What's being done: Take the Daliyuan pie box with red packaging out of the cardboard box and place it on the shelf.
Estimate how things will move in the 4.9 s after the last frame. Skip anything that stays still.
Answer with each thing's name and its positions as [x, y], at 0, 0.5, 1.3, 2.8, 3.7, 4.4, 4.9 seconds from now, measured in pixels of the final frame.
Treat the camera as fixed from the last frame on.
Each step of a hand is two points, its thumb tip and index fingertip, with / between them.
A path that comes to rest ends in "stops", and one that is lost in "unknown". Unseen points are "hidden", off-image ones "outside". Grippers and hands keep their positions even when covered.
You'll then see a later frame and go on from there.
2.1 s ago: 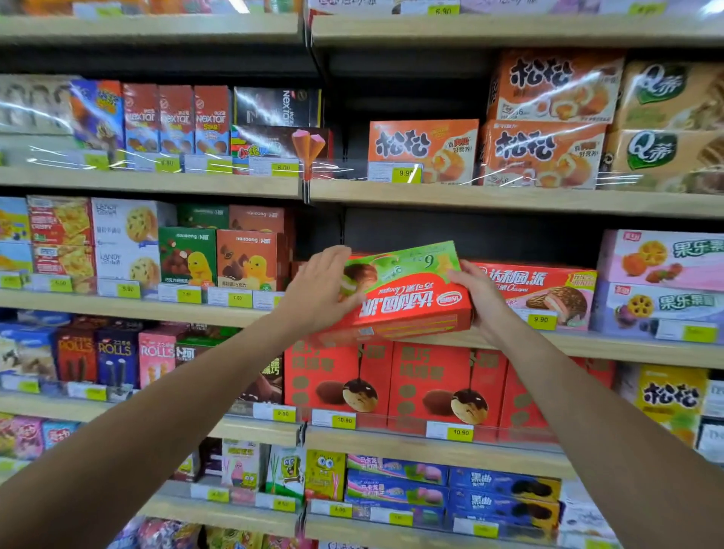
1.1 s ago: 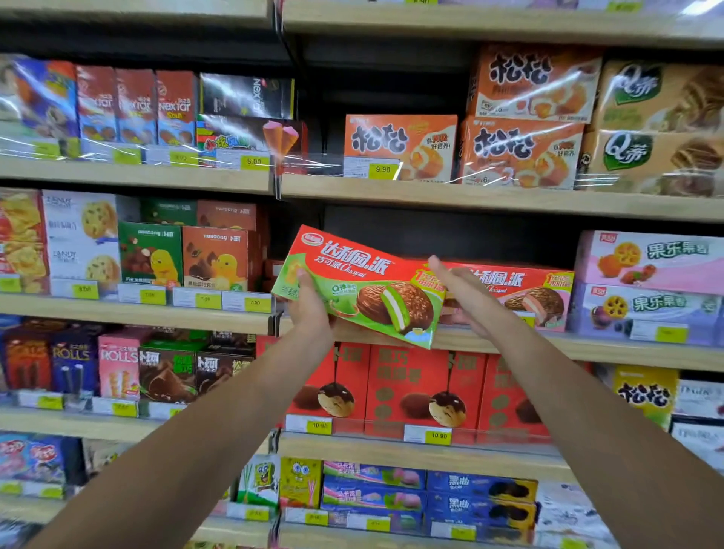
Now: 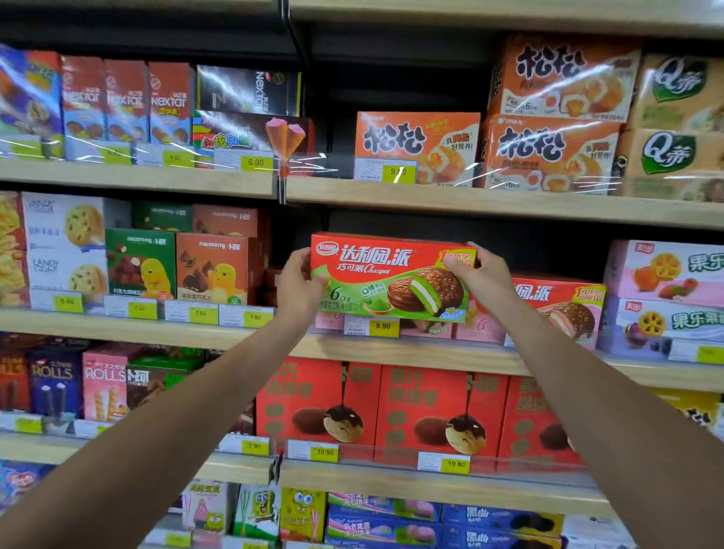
red and green Daliyuan pie box: [393, 278] [396, 276] [394, 281] [397, 281] [395, 301] [399, 310] [399, 310]
left hand: [322, 276]/[318, 253] [330, 275]/[323, 258] [328, 276]/[321, 262] [351, 278]/[339, 264] [348, 297]/[332, 283] [285, 513]/[290, 522] outside
right hand: [444, 255]/[466, 241] [448, 258]/[472, 242] [446, 257]/[465, 245] [445, 257]/[465, 246] [448, 279]/[447, 264] [332, 505]/[331, 526] outside

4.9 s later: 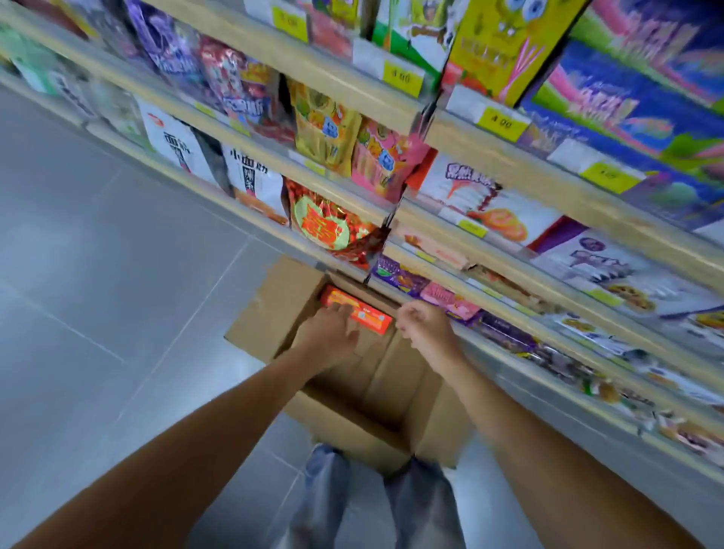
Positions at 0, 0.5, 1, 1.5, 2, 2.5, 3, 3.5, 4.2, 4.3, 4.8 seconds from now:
red and pink Daliyuan pie box: [358, 310] [358, 310] [354, 308] [349, 315] [348, 350] [377, 324] [567, 177] hidden hidden hidden hidden
left hand: [359, 327]/[351, 312] [360, 341]/[361, 313] [355, 326]/[362, 305] [353, 330]/[360, 305] [360, 347]/[354, 326] [396, 285]/[382, 286] outside/[584, 83] unknown
right hand: [401, 313]/[394, 323] [378, 330]/[382, 320] [377, 332]/[385, 313] [367, 342]/[380, 324] [381, 349]/[388, 326] [416, 284]/[420, 287] outside unknown

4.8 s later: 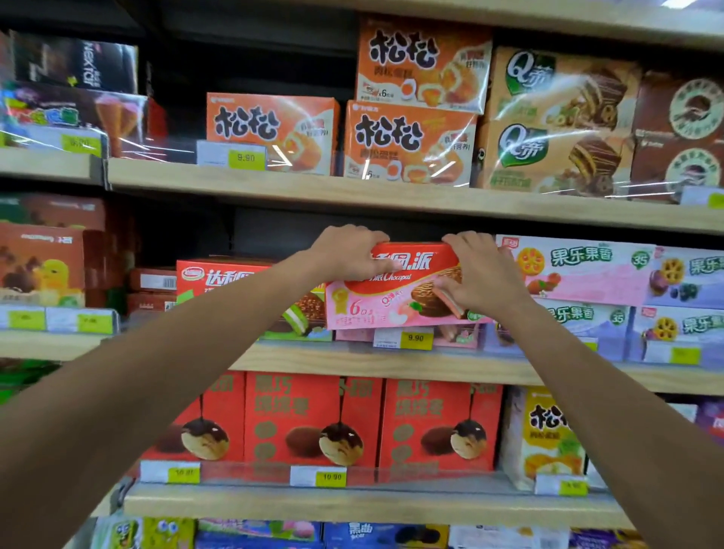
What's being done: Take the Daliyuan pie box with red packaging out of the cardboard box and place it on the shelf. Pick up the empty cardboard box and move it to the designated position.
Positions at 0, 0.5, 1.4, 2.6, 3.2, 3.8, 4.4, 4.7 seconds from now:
red and pink Daliyuan pie box: [409, 286] [416, 285] [410, 310] [350, 355] hidden hidden hidden hidden
left hand: [401, 259]/[388, 236] [415, 258]/[404, 231] [405, 287]/[393, 262] outside outside outside outside outside
right hand: [433, 276]/[445, 232] [443, 281]/[458, 240] [432, 308]/[446, 272] outside outside outside outside outside

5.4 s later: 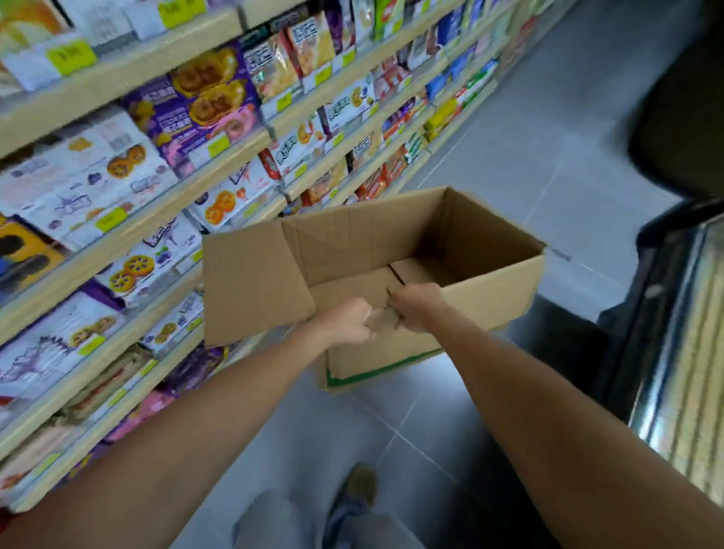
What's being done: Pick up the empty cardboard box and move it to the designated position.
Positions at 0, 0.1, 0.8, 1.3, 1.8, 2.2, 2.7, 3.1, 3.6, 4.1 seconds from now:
open brown cardboard box: [390, 277] [414, 258] [525, 129] [608, 89] [698, 72] outside outside outside outside [722, 311]
left hand: [378, 333]/[364, 333] [406, 311]/[393, 306] [532, 145]/[519, 143] [624, 103]/[612, 102] outside/[715, 86] outside outside outside outside [695, 287]/[693, 292]
right hand: [396, 316]/[390, 308] [420, 296]/[414, 288] [559, 143]/[568, 135] [628, 96]/[624, 110] outside outside outside outside outside [699, 301]/[695, 314]

